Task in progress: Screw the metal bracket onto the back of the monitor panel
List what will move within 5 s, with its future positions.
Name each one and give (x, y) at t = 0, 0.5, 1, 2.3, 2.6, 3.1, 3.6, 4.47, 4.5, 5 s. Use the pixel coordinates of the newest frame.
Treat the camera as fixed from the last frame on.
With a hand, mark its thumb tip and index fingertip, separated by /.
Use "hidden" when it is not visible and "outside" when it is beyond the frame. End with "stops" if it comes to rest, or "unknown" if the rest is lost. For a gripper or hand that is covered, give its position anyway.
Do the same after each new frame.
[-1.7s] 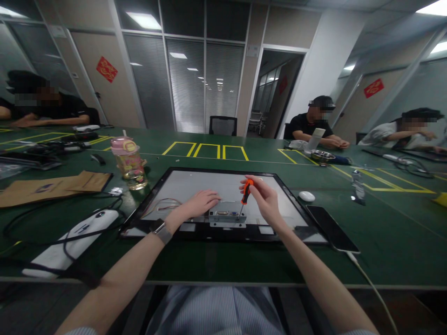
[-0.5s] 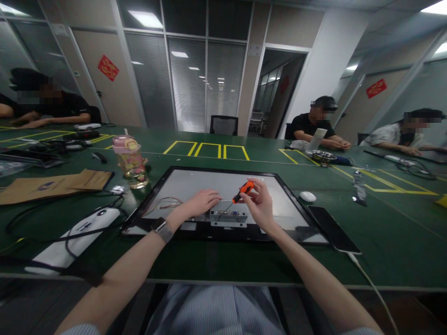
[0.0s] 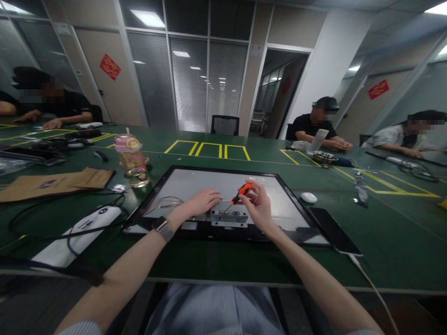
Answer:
orange and black screwdriver: (237, 197) (234, 199) (227, 199) (224, 196) (225, 196) (228, 197) (227, 196) (226, 198) (227, 198) (230, 196)
right hand: (240, 197)/(246, 183) (238, 198)/(241, 184) (230, 200)/(228, 182) (221, 196)/(220, 184) (227, 191)/(221, 178) (227, 187)/(226, 183) (232, 185)/(227, 178) (231, 189)/(225, 185) (232, 187)/(226, 184) (236, 185)/(231, 178)

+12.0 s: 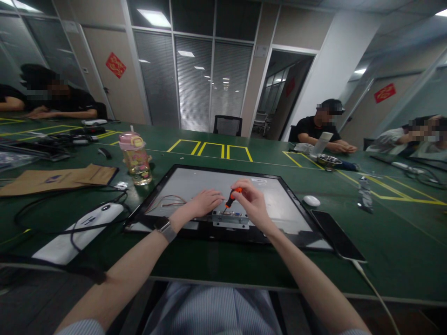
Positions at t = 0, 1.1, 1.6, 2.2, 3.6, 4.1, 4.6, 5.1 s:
orange and black screwdriver: (230, 200) (231, 197) (231, 196) (248, 196) stops
left hand: (221, 201)/(224, 202) (222, 201)/(225, 201) (224, 201)/(226, 202) (222, 200)/(225, 199) (221, 200)/(224, 199) (221, 200)/(224, 199) (222, 200)/(224, 199) (214, 217)/(221, 201)
right hand: (234, 192)/(230, 188) (238, 191)/(232, 178) (237, 192)/(234, 176) (247, 185)/(247, 177) (254, 179)/(247, 180) (255, 184)/(244, 179) (250, 186)/(242, 182) (251, 185)/(244, 178)

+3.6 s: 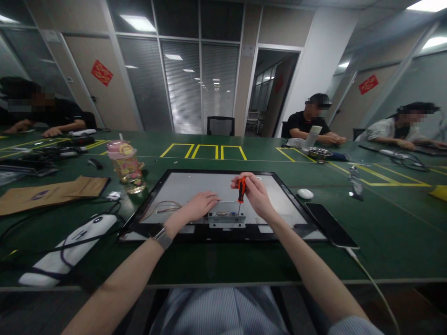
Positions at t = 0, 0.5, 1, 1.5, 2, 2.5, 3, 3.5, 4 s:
left hand: (216, 201)/(220, 200) (217, 201)/(220, 200) (217, 201)/(220, 200) (211, 219)/(216, 202) (212, 215)/(217, 203) (213, 213)/(216, 203) (212, 217)/(218, 202) stops

